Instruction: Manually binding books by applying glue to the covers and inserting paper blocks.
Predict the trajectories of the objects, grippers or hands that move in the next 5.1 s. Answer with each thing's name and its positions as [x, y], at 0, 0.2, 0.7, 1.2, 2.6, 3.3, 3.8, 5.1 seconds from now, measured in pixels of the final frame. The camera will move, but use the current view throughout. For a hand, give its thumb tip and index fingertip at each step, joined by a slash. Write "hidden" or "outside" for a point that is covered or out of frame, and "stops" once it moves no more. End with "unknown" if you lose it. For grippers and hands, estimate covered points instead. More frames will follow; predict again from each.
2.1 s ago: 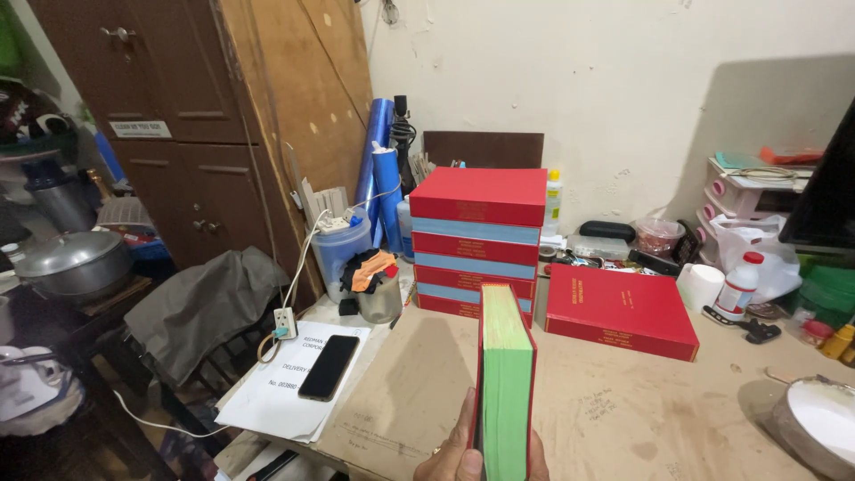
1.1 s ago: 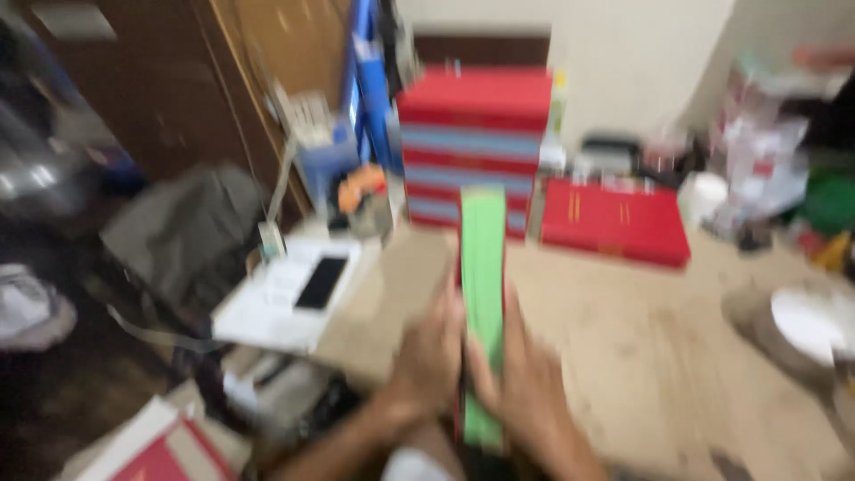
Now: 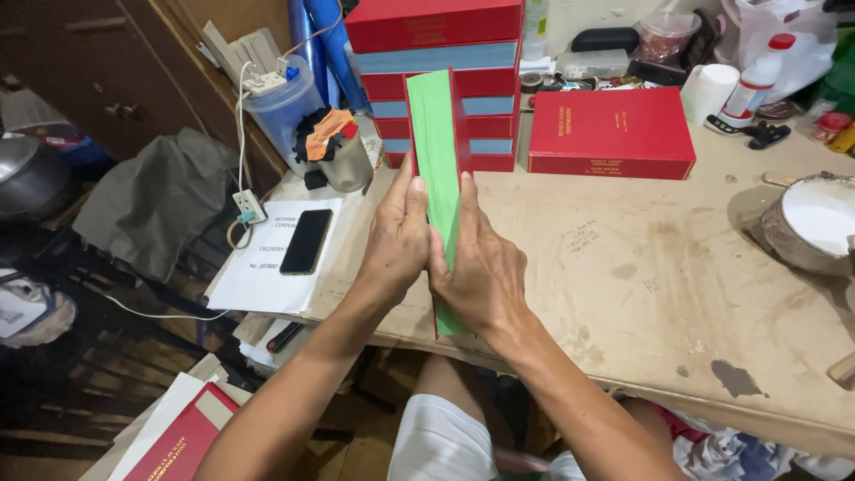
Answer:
red hardcover book with green pages: [442, 200] [439, 199] [429, 248] [457, 273] [590, 287] [541, 252] [529, 258] [510, 267]
left hand: [418, 184]/[420, 139] [417, 185]/[419, 139] [450, 250]/[408, 193] [448, 316]/[420, 251] [474, 213]/[487, 228] [549, 192]/[476, 163] [532, 185]/[489, 142] [514, 222]/[458, 152]
right hand: [432, 234]/[465, 171] [428, 232]/[460, 167] [431, 310]/[443, 258] [480, 302]/[467, 157] [719, 283]/[734, 247] [584, 282]/[633, 272] [601, 319]/[590, 280] [600, 286]/[603, 273]

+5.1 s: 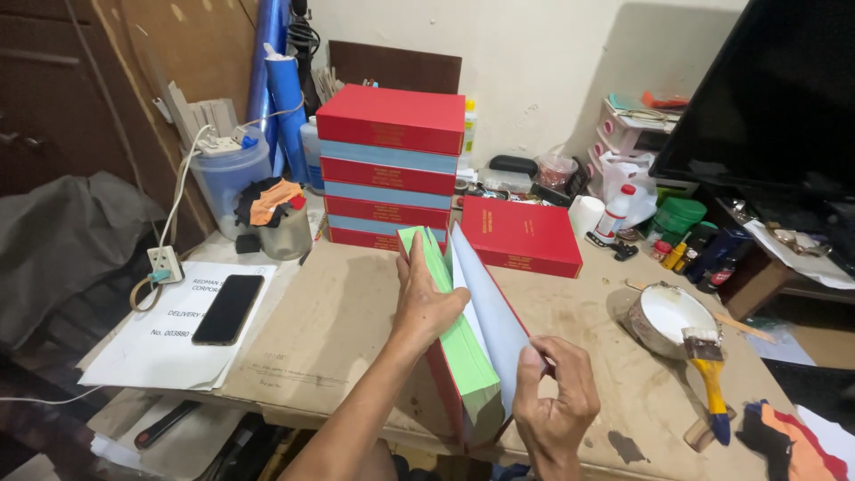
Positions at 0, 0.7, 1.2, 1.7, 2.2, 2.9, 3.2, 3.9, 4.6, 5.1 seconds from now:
red hardcover book with green pages: [457, 334] [462, 341] [460, 331] [435, 330] [440, 329] [440, 333] [448, 333] [444, 329] [450, 320] [444, 309]
orange, red and black cloth rag: [788, 446] [788, 446] [788, 446] [788, 446] [788, 446] [788, 446] [788, 446] [788, 446] [790, 428] [508, 365]
left hand: [461, 295]/[414, 233] [457, 295]/[418, 235] [463, 278]/[456, 222] [447, 269]/[417, 220] [450, 269]/[418, 222] [452, 266]/[419, 223] [450, 273]/[419, 220] [481, 261]/[412, 218] [458, 275]/[438, 218] [459, 270]/[441, 209]
right hand: [531, 351]/[532, 341] [494, 336]/[473, 334] [510, 332]/[500, 326] [484, 300]/[470, 290] [461, 412]/[490, 335] [483, 416]/[493, 369] [486, 413]/[491, 375] [450, 313]/[444, 288] [780, 451]/[817, 447] [545, 428]/[532, 394]

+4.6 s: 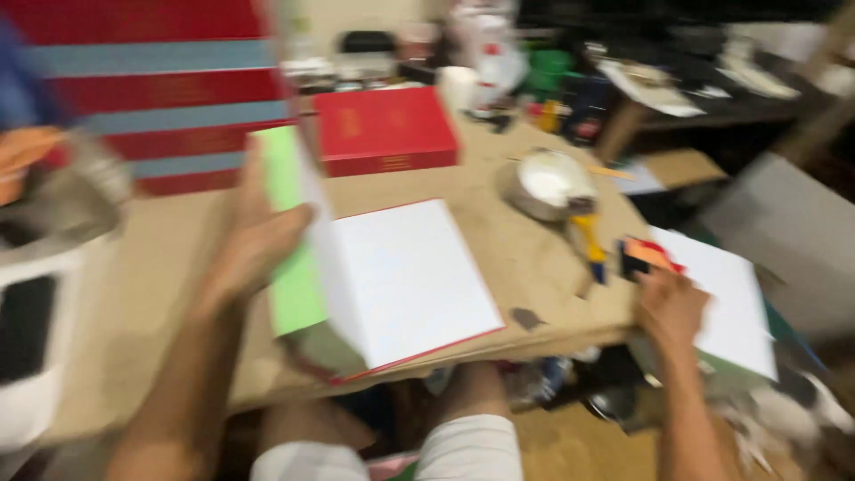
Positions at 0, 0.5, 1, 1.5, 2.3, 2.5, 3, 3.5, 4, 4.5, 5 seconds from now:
red hardcover book with green pages: [314, 265] [299, 257] [283, 249] [306, 254] [299, 253] [296, 250] [299, 247] [303, 248] [312, 248] [301, 248] [299, 249]
orange, red and black cloth rag: [651, 261] [391, 299] [317, 200] [347, 342] [422, 275] [344, 284] [346, 240] [414, 251] [403, 344] [372, 285] [355, 244]
left hand: [305, 210]/[255, 139] [301, 204]/[253, 126] [296, 201]/[259, 131] [308, 209]/[267, 127] [298, 203]/[256, 130] [297, 204]/[259, 129] [305, 205]/[270, 131] [305, 205]/[269, 131] [313, 202]/[275, 128] [310, 208]/[265, 127] [309, 209]/[264, 129]
right hand: [643, 279]/[669, 266] [450, 334]/[431, 307] [330, 229]/[332, 229] [402, 375]/[364, 366] [442, 306]/[418, 283] [382, 324]/[356, 308] [378, 283]/[360, 273] [430, 276]/[415, 271] [416, 354]/[409, 348] [398, 262]/[392, 254] [373, 272]/[359, 266]

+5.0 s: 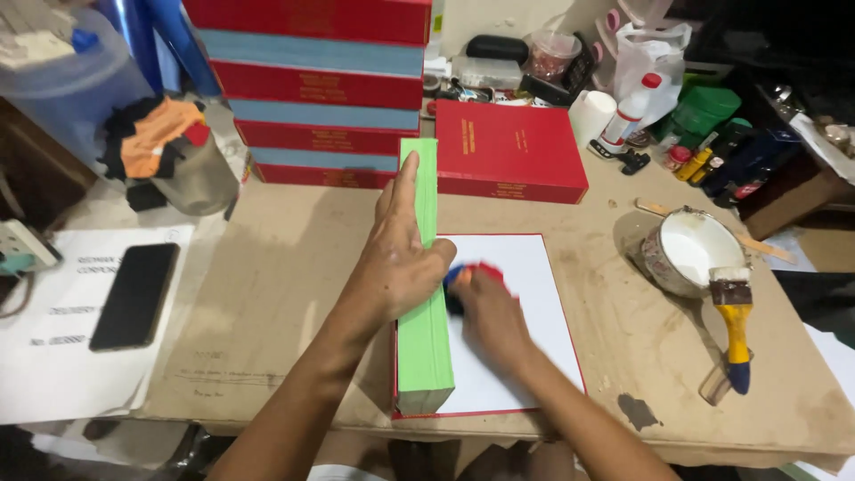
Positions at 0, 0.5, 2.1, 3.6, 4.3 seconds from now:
orange, red and black cloth rag: [472, 283] [466, 266] [481, 355] [542, 328] [467, 230]
left hand: [446, 249]/[413, 146] [438, 245]/[406, 151] [438, 241]/[414, 150] [439, 244]/[412, 149] [437, 232]/[410, 144]
right hand: [469, 302]/[454, 291] [450, 286]/[436, 269] [473, 381]/[452, 362] [531, 332]/[530, 329] [427, 234]/[433, 226]

